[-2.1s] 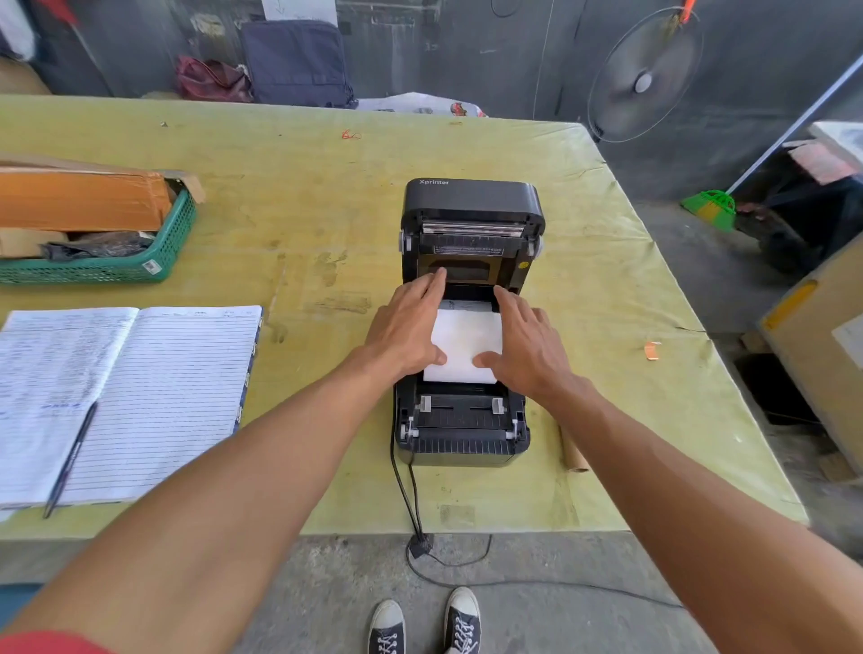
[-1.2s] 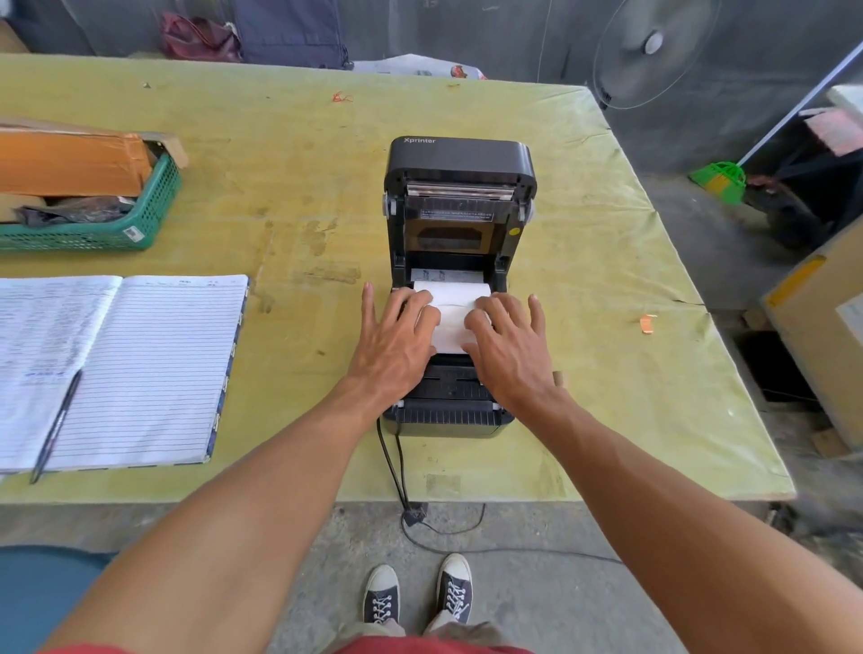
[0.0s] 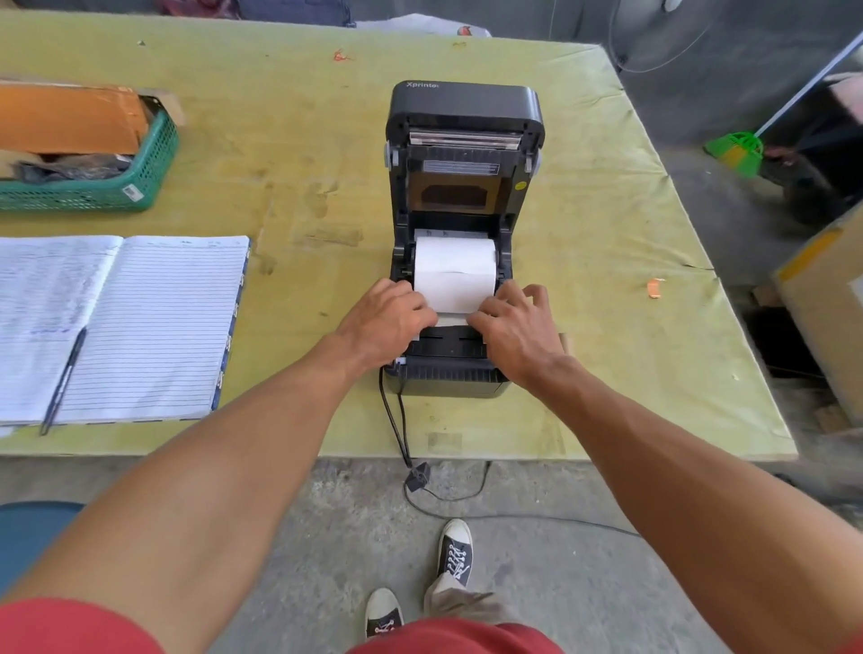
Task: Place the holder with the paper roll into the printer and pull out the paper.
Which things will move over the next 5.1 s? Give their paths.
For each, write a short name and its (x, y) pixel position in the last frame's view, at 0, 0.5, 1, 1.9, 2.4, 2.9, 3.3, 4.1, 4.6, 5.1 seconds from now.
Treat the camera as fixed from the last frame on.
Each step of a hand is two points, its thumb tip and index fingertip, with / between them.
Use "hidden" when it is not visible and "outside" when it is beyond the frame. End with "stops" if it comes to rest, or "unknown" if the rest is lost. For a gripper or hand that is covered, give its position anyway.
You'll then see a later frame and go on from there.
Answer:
left hand: (404, 318)/(428, 315) (397, 324)/(430, 319) (398, 334)/(430, 326) (402, 330)/(444, 320) (391, 327)/(425, 318) (392, 322)/(424, 326) (392, 345)/(407, 353) (420, 352)/(428, 352) (401, 357)/(412, 367) (401, 384)/(405, 394)
right hand: (488, 334)/(480, 325) (483, 338)/(475, 332) (491, 351)/(475, 341) (488, 351)/(469, 338) (488, 349)/(471, 335) (480, 353)/(458, 335) (484, 355)/(465, 338) (462, 375)/(465, 351) (475, 367)/(482, 377) (474, 392)/(482, 393)

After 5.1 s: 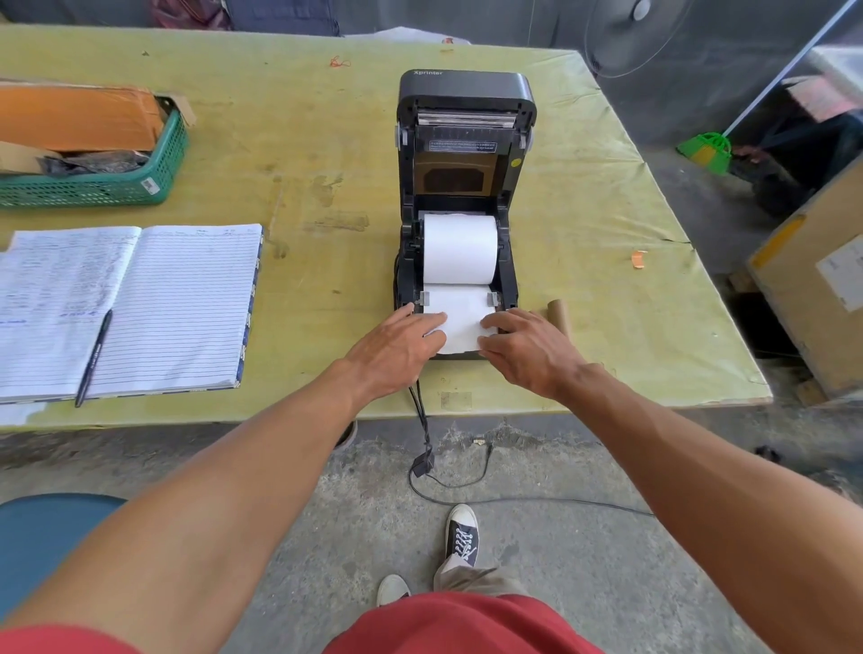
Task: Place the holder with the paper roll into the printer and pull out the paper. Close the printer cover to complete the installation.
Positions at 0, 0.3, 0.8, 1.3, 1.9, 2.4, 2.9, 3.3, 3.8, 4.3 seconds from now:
white paper roll: (458, 255) (459, 255) (456, 253) (455, 253) (459, 247) (466, 359) stops
black label printer cover: (464, 136) (464, 136) (464, 136) (464, 136) (464, 136) (464, 136) (464, 139) (468, 200) (464, 254) (464, 263)
left hand: (416, 343)/(420, 352) (417, 356)/(423, 358) (427, 360)/(434, 355) (439, 381)/(435, 375) (440, 335)/(434, 338) (369, 53)/(368, 103) (404, 55)/(388, 128) (403, 175)/(415, 197) (401, 280)/(407, 282) (399, 309)/(393, 308)
right hand: (484, 346)/(490, 349) (483, 360)/(490, 363) (486, 349)/(482, 337) (487, 359)/(483, 335) (479, 339)/(491, 336) (570, 62)/(565, 103) (531, 80)/(540, 118) (544, 159)/(544, 194) (532, 281)/(532, 290) (522, 305)/(519, 315)

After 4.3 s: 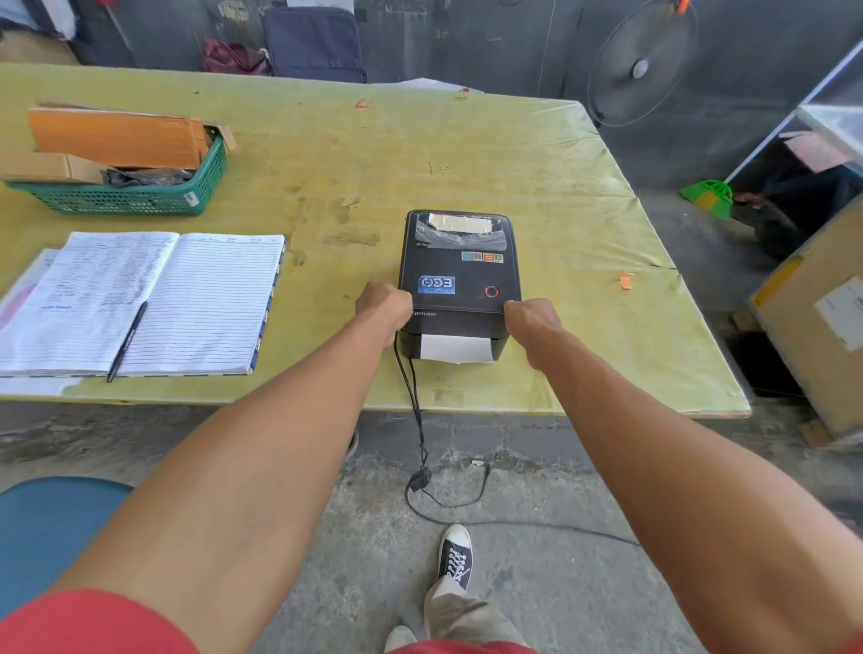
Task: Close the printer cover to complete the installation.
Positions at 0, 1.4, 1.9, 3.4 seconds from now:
left hand: (400, 306)/(395, 307) (401, 300)/(399, 309) (404, 299)/(394, 271) (400, 299)/(391, 277)
right hand: (510, 307)/(507, 316) (509, 306)/(509, 327) (508, 306)/(518, 280) (508, 307)/(521, 285)

